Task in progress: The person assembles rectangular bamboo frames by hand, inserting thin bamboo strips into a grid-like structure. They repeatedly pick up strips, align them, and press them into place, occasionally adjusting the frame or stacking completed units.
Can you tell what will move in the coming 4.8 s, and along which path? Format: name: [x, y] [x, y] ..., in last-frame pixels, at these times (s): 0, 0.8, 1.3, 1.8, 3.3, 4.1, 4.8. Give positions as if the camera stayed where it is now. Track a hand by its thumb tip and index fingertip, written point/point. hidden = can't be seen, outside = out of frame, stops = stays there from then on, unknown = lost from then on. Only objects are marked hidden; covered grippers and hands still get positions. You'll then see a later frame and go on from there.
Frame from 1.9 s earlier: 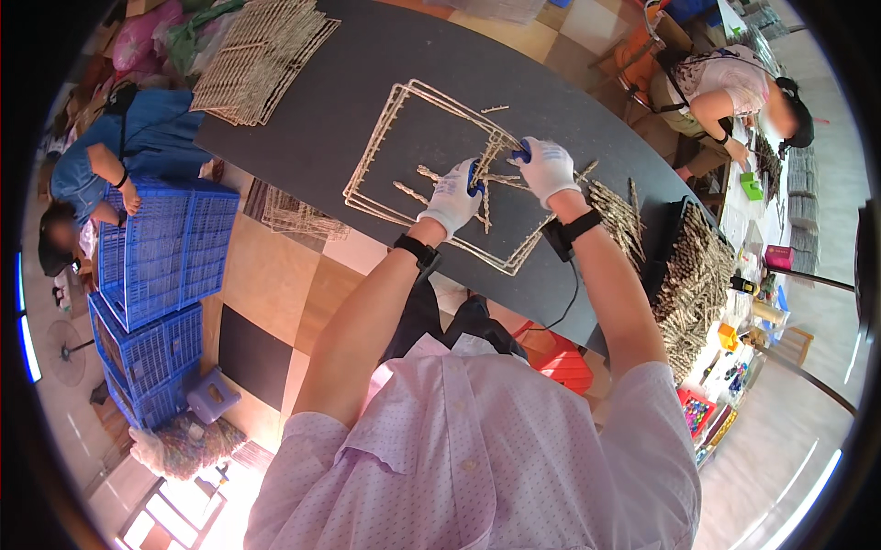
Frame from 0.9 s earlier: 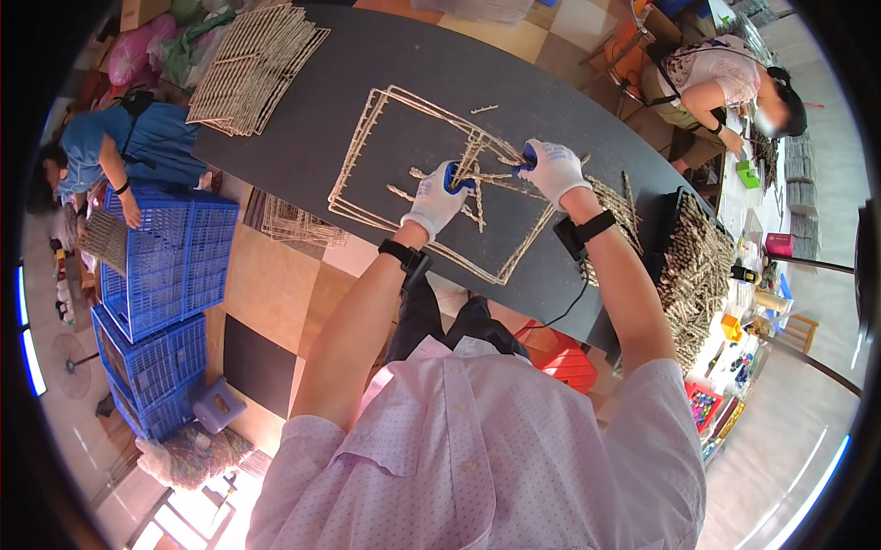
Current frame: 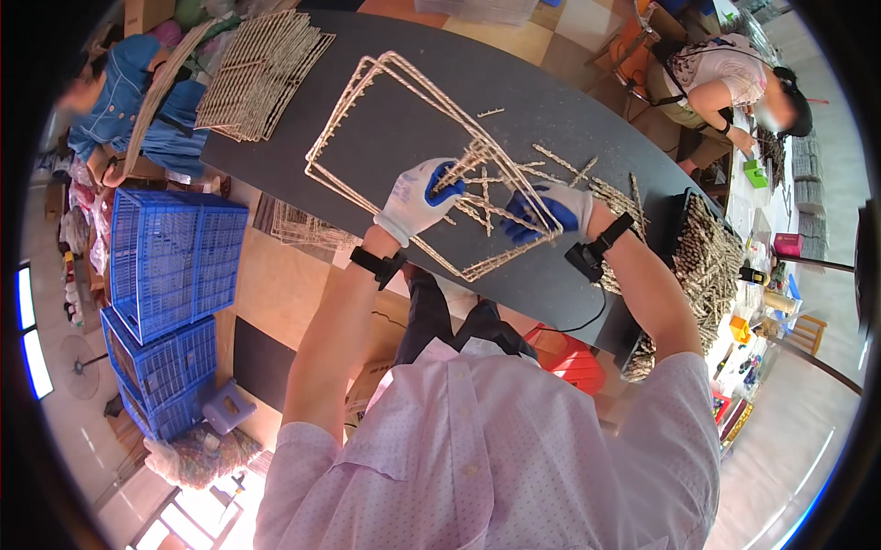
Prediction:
empty beige rectangular frames: [429, 165] [312, 259] [302, 263] [317, 261] [290, 349] [283, 353] [307, 343]
small bunch of beige strips: [479, 199] [452, 189] [435, 166] [551, 281] [591, 291] [591, 291] hidden
few loose beige strips: [562, 166] [562, 166] [562, 166] [562, 166] [540, 160] [656, 163] hidden
left hand: [454, 193]/[453, 164] [322, 257]/[316, 240] [311, 263]/[304, 245] [324, 261]/[321, 243] [276, 340]/[275, 340] [272, 341]/[269, 340] [300, 327]/[299, 328]
right hand: [520, 206]/[507, 215] [473, 191]/[489, 171] [451, 207]/[454, 178] [572, 306]/[566, 286] [546, 170]/[553, 149] [655, 171]/[656, 167] [634, 179]/[639, 156]

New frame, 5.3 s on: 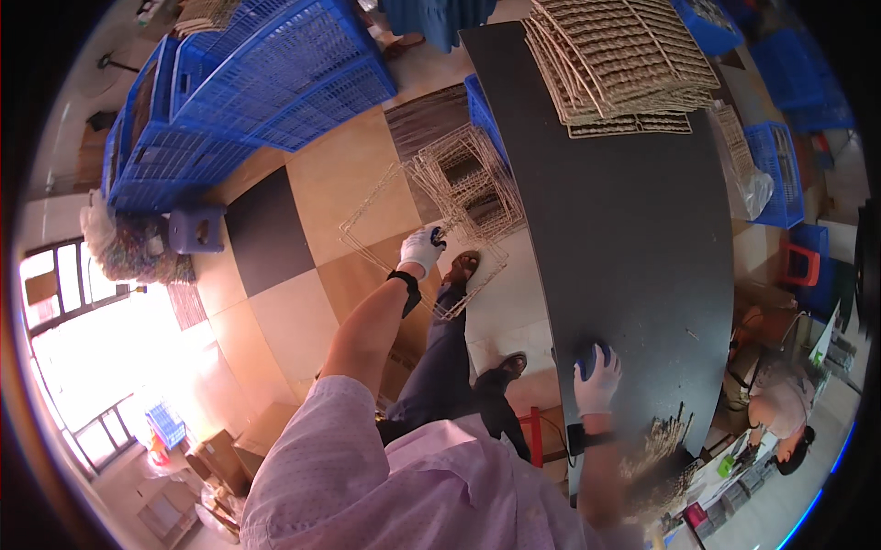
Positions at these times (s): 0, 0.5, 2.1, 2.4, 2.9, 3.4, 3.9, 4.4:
empty beige rectangular frames: [420, 236] [471, 178] [477, 209] stops
beige grid panel of strips: hidden hidden [650, 11] [650, 11] [650, 11] [648, 15] [642, 14] outside
left hand: [445, 245]/[436, 230] [489, 237]/[482, 223] [439, 225]/[429, 221] [452, 226]/[443, 213] [476, 196]/[465, 152] [691, 89]/[682, 11] [653, 55]/[652, 4] outside
right hand: [580, 366]/[598, 344] [574, 365]/[597, 351] [580, 378]/[604, 363] [577, 379]/[602, 364] [577, 380]/[598, 364] [579, 391]/[593, 380] stops

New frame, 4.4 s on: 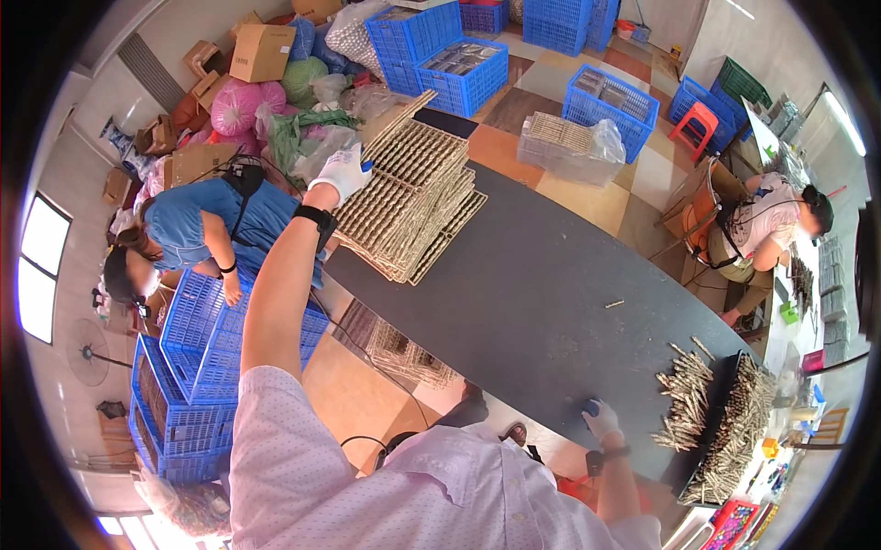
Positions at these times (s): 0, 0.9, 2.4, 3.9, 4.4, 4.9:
beige grid panel of strips: [379, 140] [566, 312] [547, 383] [546, 359] [545, 347] [548, 355]
left hand: [370, 165]/[359, 144] [514, 344]/[543, 309] [493, 355]/[499, 335] [549, 363]/[552, 334] [547, 358]/[549, 327] [550, 356]/[551, 328]
right hand: [583, 413]/[591, 401] [657, 318]/[621, 317] [596, 423]/[605, 410] [607, 365]/[613, 371] [603, 331]/[606, 338] [567, 359]/[582, 331]

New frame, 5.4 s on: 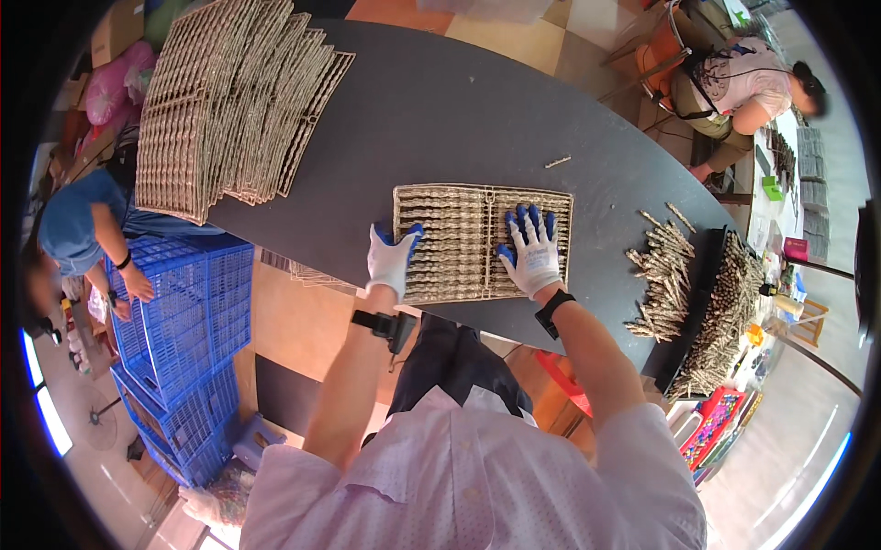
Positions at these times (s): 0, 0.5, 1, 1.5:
left hand: [416, 228]/[382, 222] [432, 246]/[429, 233] [419, 251]/[416, 238] [418, 250]/[415, 235]
right hand: [501, 250]/[510, 214] [499, 253]/[507, 216] [494, 246]/[506, 210] [507, 273]/[508, 213]

